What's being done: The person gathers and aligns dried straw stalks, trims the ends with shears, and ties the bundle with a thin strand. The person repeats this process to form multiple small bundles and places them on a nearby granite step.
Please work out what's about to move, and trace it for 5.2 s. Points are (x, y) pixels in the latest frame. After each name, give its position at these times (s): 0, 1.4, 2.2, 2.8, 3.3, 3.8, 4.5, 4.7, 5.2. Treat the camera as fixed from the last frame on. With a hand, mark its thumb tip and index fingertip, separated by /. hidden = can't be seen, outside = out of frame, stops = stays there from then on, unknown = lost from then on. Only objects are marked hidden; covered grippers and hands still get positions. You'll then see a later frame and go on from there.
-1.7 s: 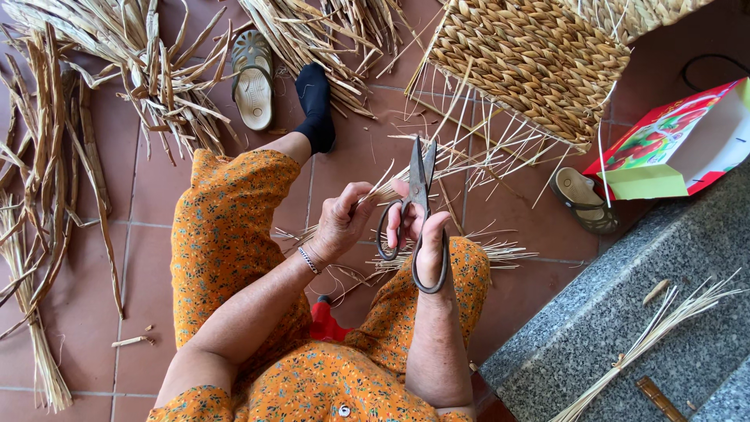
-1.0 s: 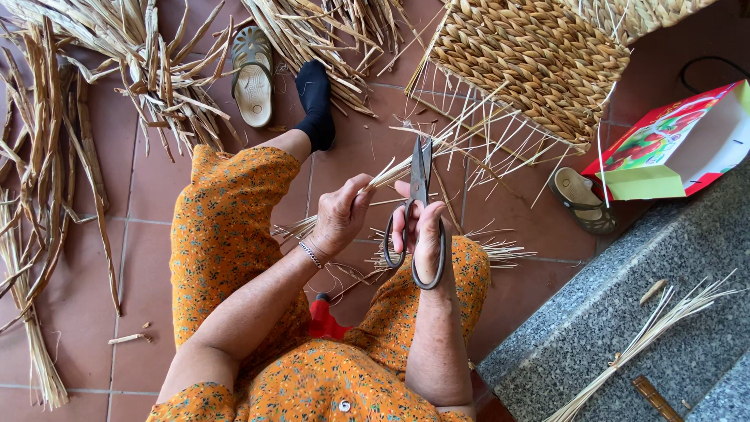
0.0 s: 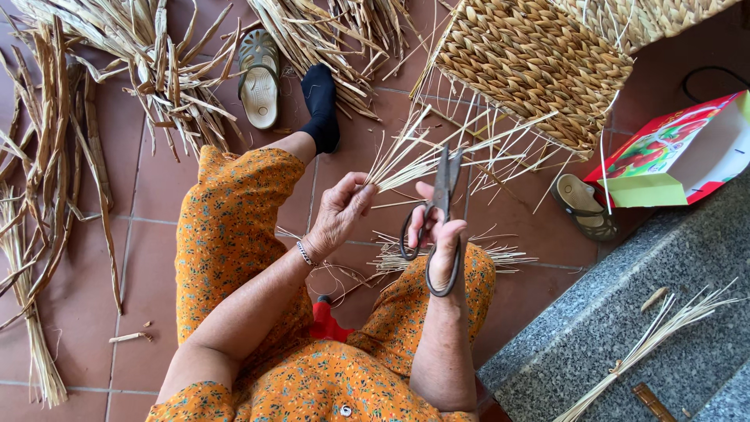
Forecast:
metal shears: (441, 209) (446, 219) (434, 222) (406, 226) (399, 218) (396, 219) (414, 210) stops
thin bundle of straw stalks: (384, 173) (395, 207) (391, 179) (385, 171) (385, 176) (385, 171) (385, 172) (387, 175) (387, 182)
left hand: (371, 189)/(376, 187) (371, 205)/(363, 215) (374, 189)/(371, 188) (374, 188)/(364, 174) (376, 191)/(369, 182) (373, 187)/(366, 180) (370, 183)/(374, 181) (372, 185)/(374, 182) (377, 192)/(377, 184)
right hand: (465, 228)/(421, 188) (483, 239)/(416, 201) (439, 228)/(430, 193) (388, 228)/(405, 194) (372, 222)/(397, 191) (374, 223)/(396, 194) (416, 209)/(395, 201) (423, 219)/(402, 196) (422, 219)/(399, 197)

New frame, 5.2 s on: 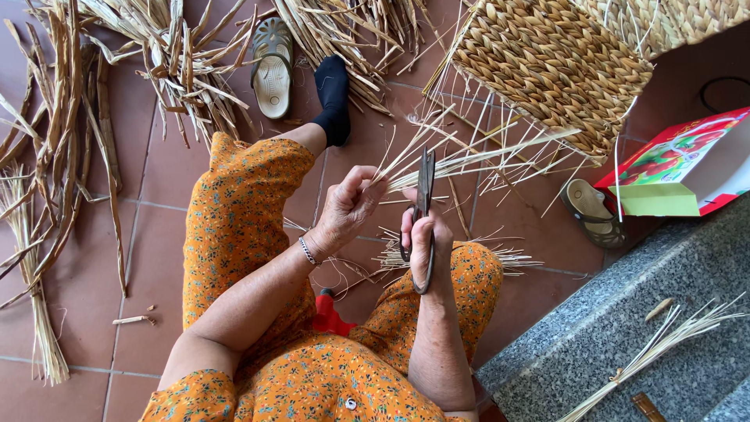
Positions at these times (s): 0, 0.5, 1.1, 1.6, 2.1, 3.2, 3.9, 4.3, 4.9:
metal shears: (423, 211) (424, 210) (425, 209) (422, 213) (418, 218) (474, 215) (459, 213) (426, 213) (429, 211)
left hand: (383, 188)/(384, 180) (384, 195)/(382, 184) (384, 193)/(382, 184) (382, 191)/(377, 183) (385, 195)/(378, 185) (378, 193)/(372, 186) stops
right hand: (428, 217)/(405, 194) (429, 214)/(407, 200) (438, 218)/(403, 198) (424, 220)/(406, 199) (404, 219)/(412, 192) (503, 230)/(446, 188) (492, 233)/(432, 186) (451, 220)/(406, 192) (441, 222)/(410, 196)

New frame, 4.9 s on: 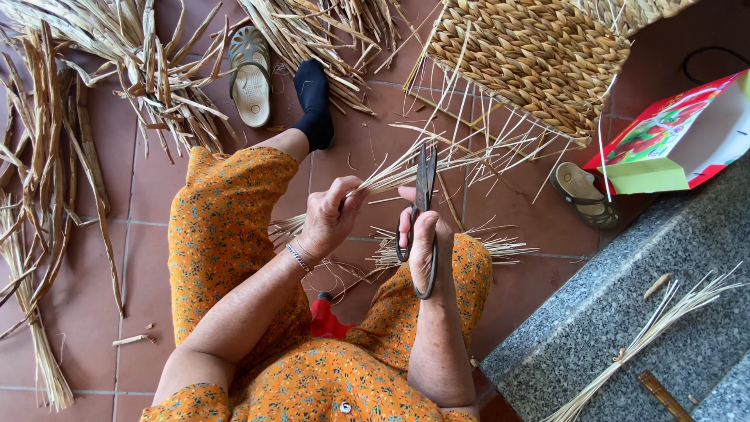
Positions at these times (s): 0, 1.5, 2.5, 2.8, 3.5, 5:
metal shears: (422, 206) (426, 214) (482, 219) (478, 211) (423, 192) (452, 190)
thin bundle of straw stalks: (382, 178) (382, 178) (373, 164) (367, 158) (372, 156) (367, 164)
left hand: (364, 192)/(359, 185) (361, 190)/(356, 184) (354, 183)/(351, 176) (350, 178)/(351, 175) (365, 182)/(366, 181) (357, 186)/(358, 188)
right hand: (433, 216)/(402, 193) (459, 227)/(403, 197) (520, 239)/(459, 201) (505, 227)/(464, 184) (449, 199)/(403, 175) (499, 196)/(422, 174)

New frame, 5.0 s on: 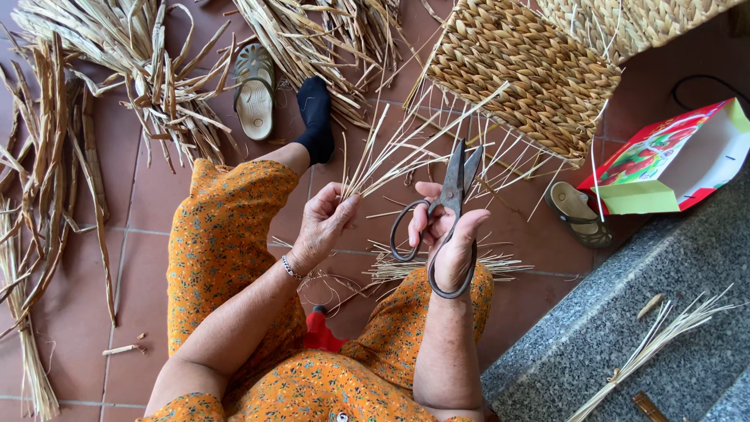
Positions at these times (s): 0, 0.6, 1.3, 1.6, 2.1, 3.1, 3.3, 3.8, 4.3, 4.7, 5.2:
metal shears: (449, 206) (413, 218) (399, 219) (441, 217) (387, 228) (425, 217) (410, 221) (424, 228) (586, 251) (468, 228) (413, 234)
thin bundle of straw stalks: (366, 178) (370, 174) (373, 183) (368, 173) (364, 174) (370, 182) (376, 184) (359, 167) (306, 166) (313, 172) (299, 176)
left hand: (355, 199)/(356, 201) (361, 196)/(362, 194) (361, 204)/(358, 195) (362, 199)/(361, 195) (360, 195)/(358, 187) (371, 197)/(376, 197) (375, 201)/(378, 196) (363, 181)/(375, 185) (290, 139)/(299, 140) (278, 133)/(288, 131) (254, 132)/(268, 128)
right hand: (494, 214)/(420, 190) (439, 216)/(389, 211) (430, 207)/(376, 209) (468, 217)/(410, 207) (412, 222)/(365, 225) (397, 212)/(404, 193) (391, 211)/(390, 209) (410, 215)/(403, 218) (615, 229)/(589, 243) (444, 226)/(449, 210) (395, 240)/(395, 242)

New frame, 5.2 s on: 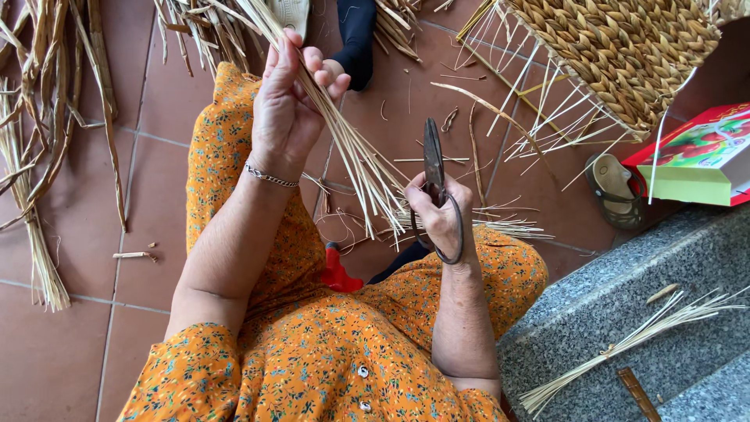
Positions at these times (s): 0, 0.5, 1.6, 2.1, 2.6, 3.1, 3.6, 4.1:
metal shears: (435, 185) (437, 192) (470, 164) (413, 166) (359, 181) (364, 166) stops
thin bundle of straw stalks: (322, 103) (305, 105) (303, 84) (297, 94) (277, 96) (305, 87) (302, 61) (298, 90)
left hand: (279, 43)/(295, 40) (243, 35)/(258, 25) (239, 35)/(254, 24) (235, 37)/(241, 25) (237, 61)/(235, 44) (287, 53)/(284, 38) (358, 112)/(370, 106) (354, 124)/(361, 124)
right hand: (412, 188)/(411, 191) (413, 190)/(411, 175) (481, 153)/(449, 157) (394, 165)/(410, 147) (362, 180)/(368, 159) (428, 122)/(438, 99) (375, 147)/(366, 151) (466, 126)/(414, 101)

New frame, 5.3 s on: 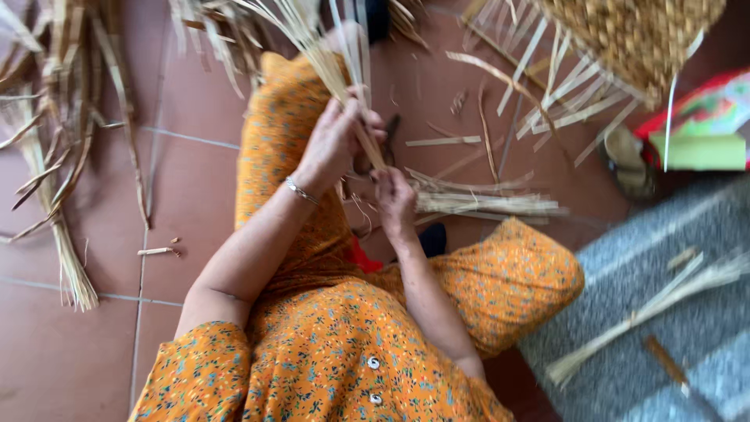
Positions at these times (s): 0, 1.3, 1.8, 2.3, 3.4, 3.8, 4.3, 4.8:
thin bundle of straw stalks: (337, 88) (318, 146) (322, 145) (316, 145) (404, 91) (390, 93) (365, 84) (337, 74)
bundle of pale straw stalks: (469, 203) (458, 227) (465, 214) (459, 176) (439, 95) (400, 102) (371, 96) (339, 89)
left hand: (351, 103)/(360, 95) (337, 182)/(337, 181) (341, 180)/(340, 176) (332, 182)/(332, 179) (423, 139)/(423, 116) (405, 105)/(410, 103) (370, 74)/(379, 77) (333, 52)/(342, 47)
right hand: (379, 172)/(373, 171) (433, 219)/(432, 230) (436, 203)/(433, 217) (405, 185)/(410, 196) (454, 131)/(410, 132) (435, 126)/(411, 106) (446, 135)/(423, 130) (470, 134)/(469, 125)

